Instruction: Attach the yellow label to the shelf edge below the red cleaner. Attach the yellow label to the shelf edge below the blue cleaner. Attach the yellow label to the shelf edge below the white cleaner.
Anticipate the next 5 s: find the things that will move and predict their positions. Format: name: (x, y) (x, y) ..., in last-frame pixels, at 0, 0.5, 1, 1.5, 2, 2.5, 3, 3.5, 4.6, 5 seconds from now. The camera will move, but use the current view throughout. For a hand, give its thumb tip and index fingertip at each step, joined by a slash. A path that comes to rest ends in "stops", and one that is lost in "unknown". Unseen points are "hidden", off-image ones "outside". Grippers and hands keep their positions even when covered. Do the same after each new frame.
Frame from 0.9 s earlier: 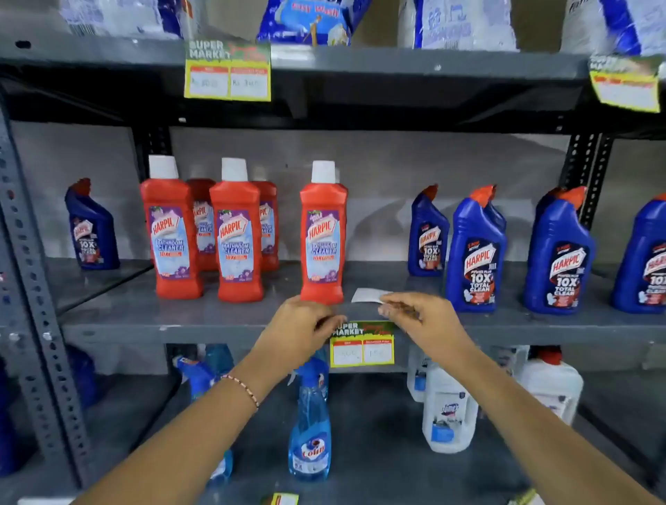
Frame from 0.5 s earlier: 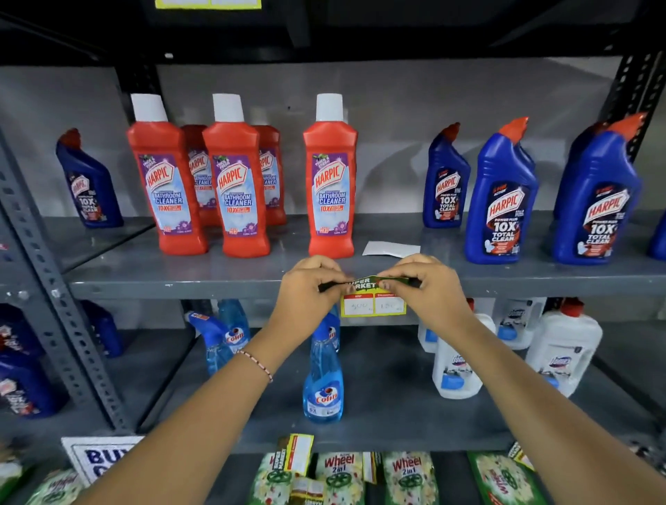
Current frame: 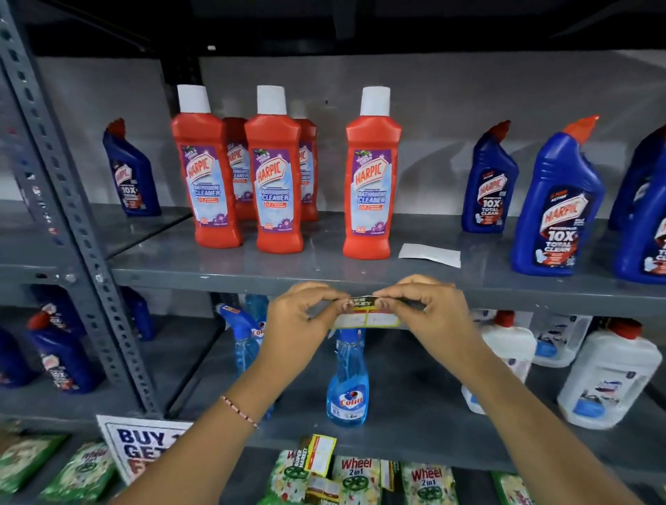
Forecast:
yellow price label marked 300/150: (366, 312) (270, 308) stops
yellow price label marked 198/99: (430, 254) (430, 254) (430, 254) (429, 252) (442, 256) (616, 335) (646, 331) (633, 329) (608, 325) (608, 325)
yellow price label with green header: (569, 476) (569, 476) (569, 476) (569, 476) (569, 476) (569, 476) (569, 476) (569, 476) (556, 489) (562, 494)
left hand: (342, 303)/(347, 297) (252, 285)/(250, 284) (255, 287)/(242, 262) (428, 326)/(410, 280) (416, 322)/(412, 278) (609, 301)/(619, 306) (649, 310)/(642, 308) (638, 307)/(621, 321) (558, 485)/(566, 492) (562, 480)/(562, 485)
right hand: (380, 303)/(375, 294) (277, 288)/(276, 290) (315, 289)/(296, 277) (432, 265)/(437, 241) (464, 261)/(447, 242) (637, 343)/(635, 324) outside outside (578, 480)/(570, 470) (586, 484)/(583, 480)

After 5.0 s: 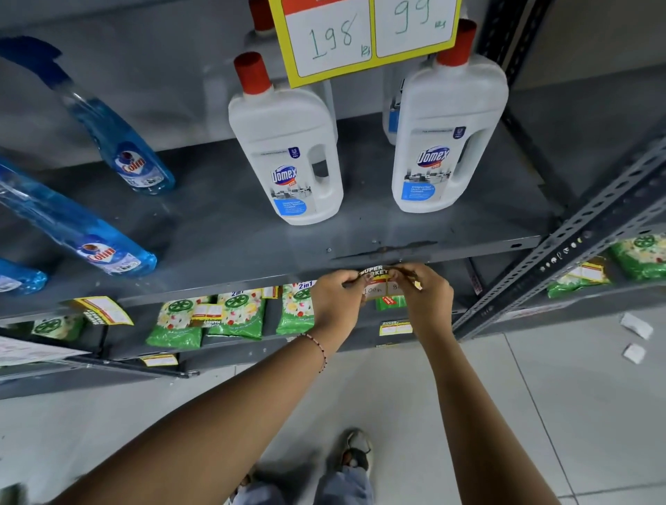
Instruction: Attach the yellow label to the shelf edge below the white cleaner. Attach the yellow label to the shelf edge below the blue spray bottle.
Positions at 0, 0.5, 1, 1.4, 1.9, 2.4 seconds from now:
yellow price label with green header: (103, 310) (103, 310) (103, 310) (99, 318) (80, 336) (77, 328)
left hand: (367, 276)/(367, 281) (355, 268)/(354, 287) (190, 314)/(200, 308) (89, 319)/(101, 316) (85, 328)/(72, 326) (65, 314)/(58, 315)
right hand: (395, 274)/(394, 270) (414, 263)/(435, 277) (237, 299)/(234, 293) (75, 314)/(67, 296) (84, 319)/(83, 317) (89, 311)/(95, 309)

